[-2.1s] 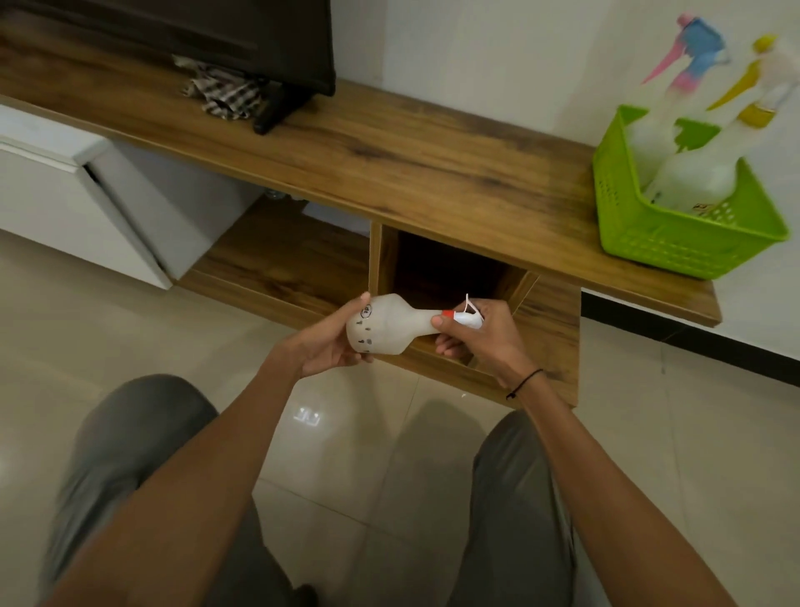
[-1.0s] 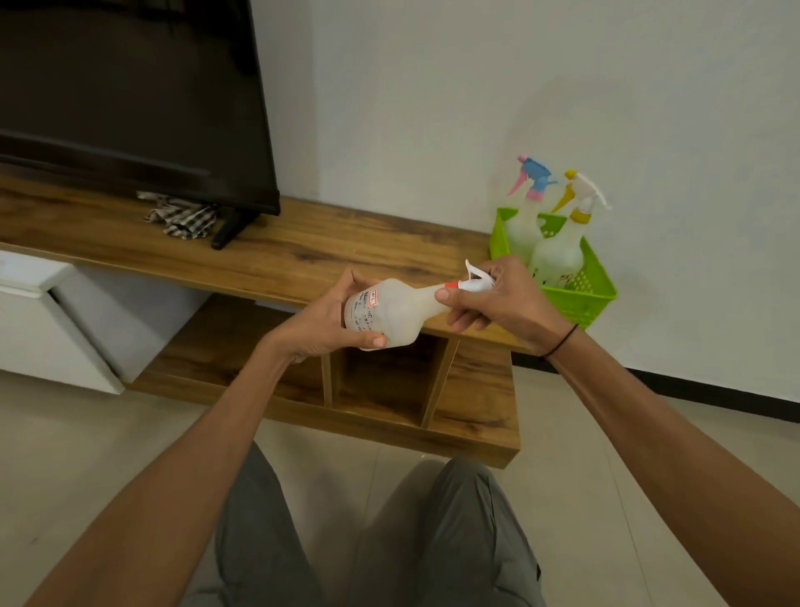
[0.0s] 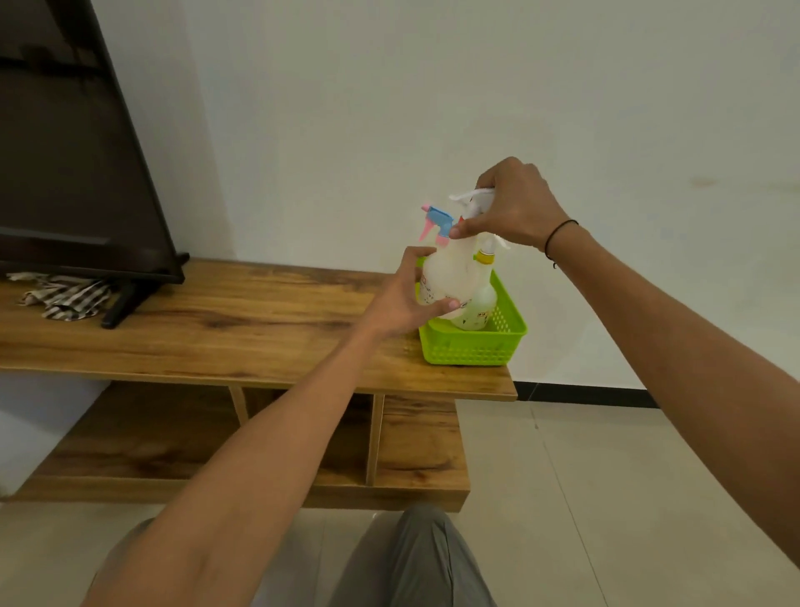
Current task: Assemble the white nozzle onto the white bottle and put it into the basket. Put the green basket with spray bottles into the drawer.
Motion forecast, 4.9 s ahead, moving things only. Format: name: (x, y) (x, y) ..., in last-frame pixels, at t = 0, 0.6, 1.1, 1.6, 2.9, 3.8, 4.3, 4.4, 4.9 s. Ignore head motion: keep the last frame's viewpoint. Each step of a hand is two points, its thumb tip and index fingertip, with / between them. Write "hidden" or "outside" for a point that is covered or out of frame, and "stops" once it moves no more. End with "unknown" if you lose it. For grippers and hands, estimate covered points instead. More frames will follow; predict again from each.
white spray bottle with red collar: (455, 265) (452, 302) (448, 301) (448, 301) (87, 473) outside outside outside outside
green plastic basket: (471, 329) (471, 329) (471, 329) (455, 330) (140, 462) outside outside outside outside
left hand: (460, 304)/(431, 255) (431, 321)/(412, 289) (431, 326)/(428, 302) (422, 323)/(415, 282) (68, 524)/(13, 462) outside outside outside outside
right hand: (447, 236)/(488, 216) (442, 281)/(467, 268) (508, 273)/(521, 273) (495, 335)/(479, 317) (221, 444)/(161, 420) (68, 572)/outside (60, 598)/(8, 600) (74, 603)/(24, 604) (98, 602)/(63, 600)

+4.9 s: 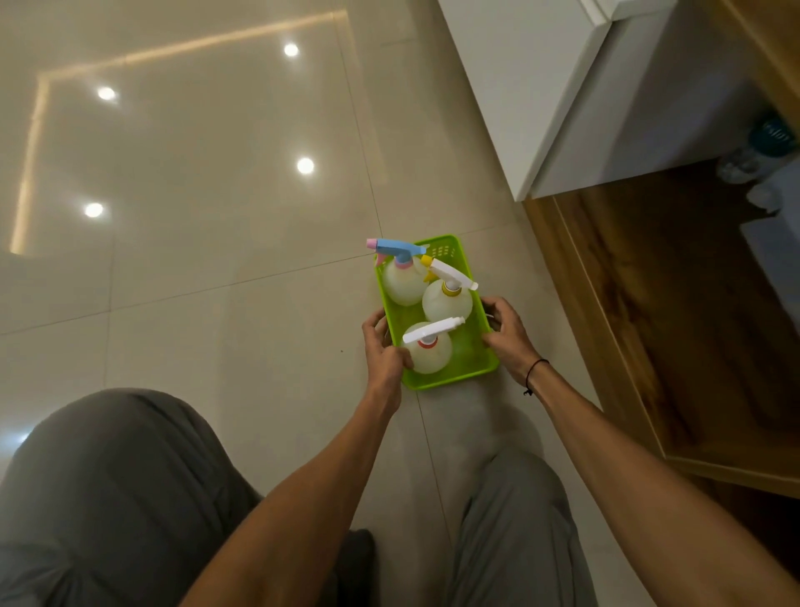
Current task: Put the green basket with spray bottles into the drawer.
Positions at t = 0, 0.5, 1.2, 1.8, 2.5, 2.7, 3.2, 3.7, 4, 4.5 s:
white drawer: (522, 78) (522, 78) outside outside outside outside outside outside outside outside
left hand: (406, 363)/(389, 313) (372, 308)/(363, 275) (511, 19)/(502, 9) outside/(473, 11) (368, 41)/(347, 50) (330, 47)/(312, 56) (273, 66)/(266, 79) (239, 104)/(291, 157) (357, 219)/(361, 251) (389, 282)/(366, 284)
right hand: (487, 343)/(478, 311) (513, 280)/(513, 255) (573, 80)/(597, 49) (529, 91)/(526, 63) (397, 99)/(381, 96) (363, 107)/(345, 105) (307, 118)/(297, 118) (337, 128)/(316, 124) (425, 169)/(412, 169) (465, 240)/(474, 238)

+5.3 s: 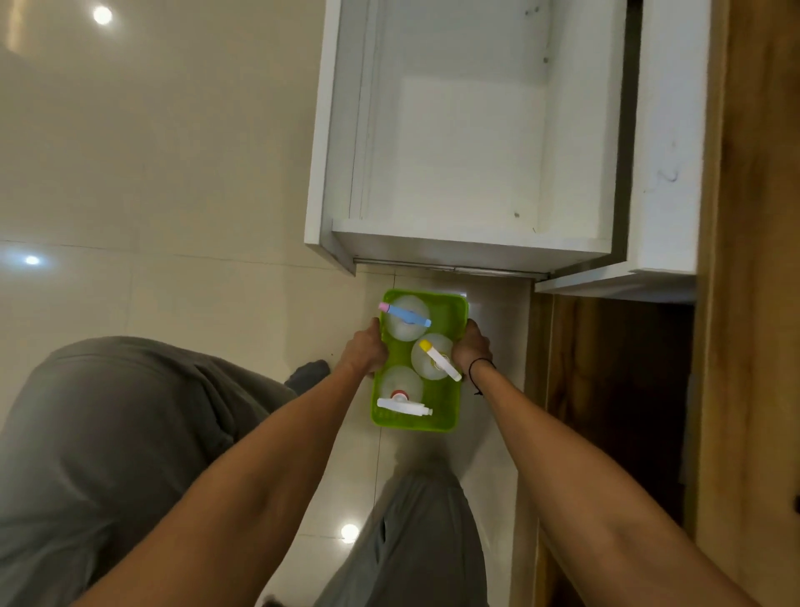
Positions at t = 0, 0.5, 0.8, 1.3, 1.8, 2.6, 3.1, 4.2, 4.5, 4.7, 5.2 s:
white spray bottle with red collar: (400, 392) (399, 447) (408, 479) (426, 349) (466, 45) (437, 100) (432, 119) hidden hidden hidden hidden
green plastic basket: (420, 360) (432, 393) (448, 408) (478, 267) (496, 70) (458, 97) (453, 111) hidden hidden hidden hidden
white drawer: (462, 131) (462, 131) (462, 131) (462, 131) (462, 131) (462, 131) (462, 131) (484, 71) (530, 74) (555, 77) (585, 68)
left hand: (386, 345)/(381, 325) (392, 354)/(386, 333) (386, 342)/(396, 336) (371, 208)/(377, 206) (395, 79)/(401, 96) (406, 109)/(405, 120) (411, 129)/(405, 132) (349, 174)/(343, 134) (413, 185)/(394, 136) (469, 179)/(443, 137) (559, 159)/(534, 131)
right hand: (463, 342)/(462, 328) (496, 351)/(491, 334) (494, 337)/(501, 325) (520, 203)/(528, 204) (545, 71)/(535, 87) (509, 97)/(505, 107) (503, 114)/(500, 120) (362, 52)/(384, 63) (411, 99)/(422, 81) (452, 98)/(459, 54) (531, 142)/(532, 93)

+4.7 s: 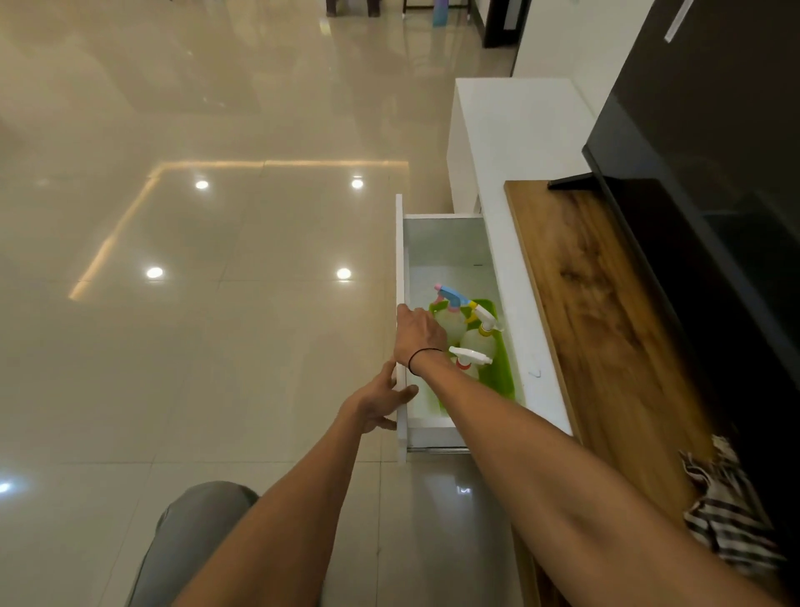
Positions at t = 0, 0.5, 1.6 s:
white drawer: (458, 325) (474, 320) (489, 318)
left hand: (418, 385)/(401, 359) (467, 371)/(453, 353) (502, 371)/(495, 360)
right hand: (402, 340)/(403, 318) (454, 359)/(450, 332) (501, 349)/(499, 323)

